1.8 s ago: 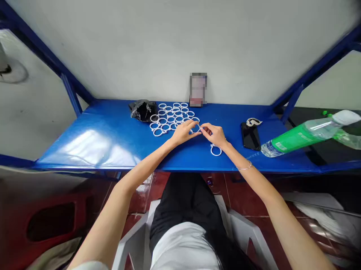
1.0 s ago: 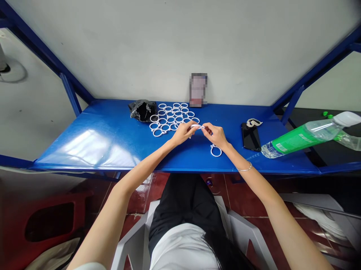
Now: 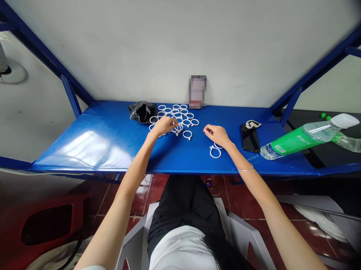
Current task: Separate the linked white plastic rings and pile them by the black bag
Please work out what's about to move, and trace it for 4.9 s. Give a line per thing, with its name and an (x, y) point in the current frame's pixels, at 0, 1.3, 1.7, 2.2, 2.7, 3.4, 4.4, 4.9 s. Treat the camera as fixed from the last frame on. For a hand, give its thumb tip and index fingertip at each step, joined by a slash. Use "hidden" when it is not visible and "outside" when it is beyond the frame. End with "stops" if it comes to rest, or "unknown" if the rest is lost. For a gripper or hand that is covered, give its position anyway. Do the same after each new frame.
white plastic ring: (219, 143) (204, 135) (203, 133) (198, 137) (194, 135) (198, 126) (195, 129) (196, 129)
left hand: (179, 125)/(178, 127) (189, 134)/(193, 136) (197, 136)/(199, 126) (200, 143)/(198, 142) (196, 141)/(195, 141) (202, 132)/(203, 119) (201, 136)/(199, 125) (201, 136)/(199, 125)

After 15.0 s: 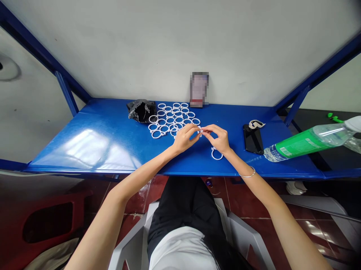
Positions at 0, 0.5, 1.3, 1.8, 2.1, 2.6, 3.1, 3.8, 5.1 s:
left hand: (200, 133)/(201, 131) (200, 133)/(201, 131) (200, 134)/(201, 133) (201, 133)/(202, 132) (205, 139)/(204, 122) (204, 136)/(202, 125) stops

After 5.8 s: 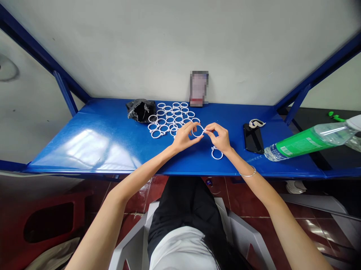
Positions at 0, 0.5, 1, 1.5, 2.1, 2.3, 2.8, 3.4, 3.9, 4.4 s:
white plastic ring: (197, 130) (198, 130) (198, 130) (197, 130) (197, 130) (197, 130) (197, 134) (195, 138) (196, 140) (197, 135)
left hand: (204, 135)/(201, 125) (204, 135)/(201, 125) (204, 136)/(202, 125) (203, 135)/(201, 125) (202, 135)/(202, 123) (198, 136)/(197, 126) (196, 141)/(198, 138) (192, 137)/(193, 142) (192, 137)/(194, 142) (203, 139)/(197, 135)
right hand: (205, 130)/(206, 133) (205, 131)/(206, 134) (205, 130)/(207, 134) (205, 131)/(206, 132) (204, 131)/(205, 131) (204, 131)/(205, 131) (204, 132)/(204, 133) (200, 136)/(196, 133) (201, 136)/(198, 135) (204, 133)/(203, 136)

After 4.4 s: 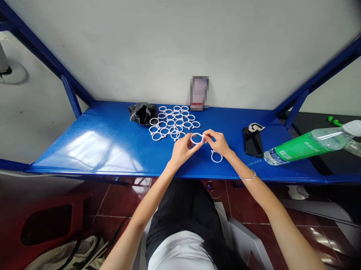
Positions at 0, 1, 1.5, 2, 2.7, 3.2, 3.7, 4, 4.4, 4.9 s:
left hand: (203, 142)/(197, 138) (200, 140)/(194, 136) (200, 142)/(191, 138) (199, 142)/(190, 139) (199, 142)/(190, 139) (199, 142)/(190, 138) (200, 142)/(194, 134) (200, 142)/(197, 130) stops

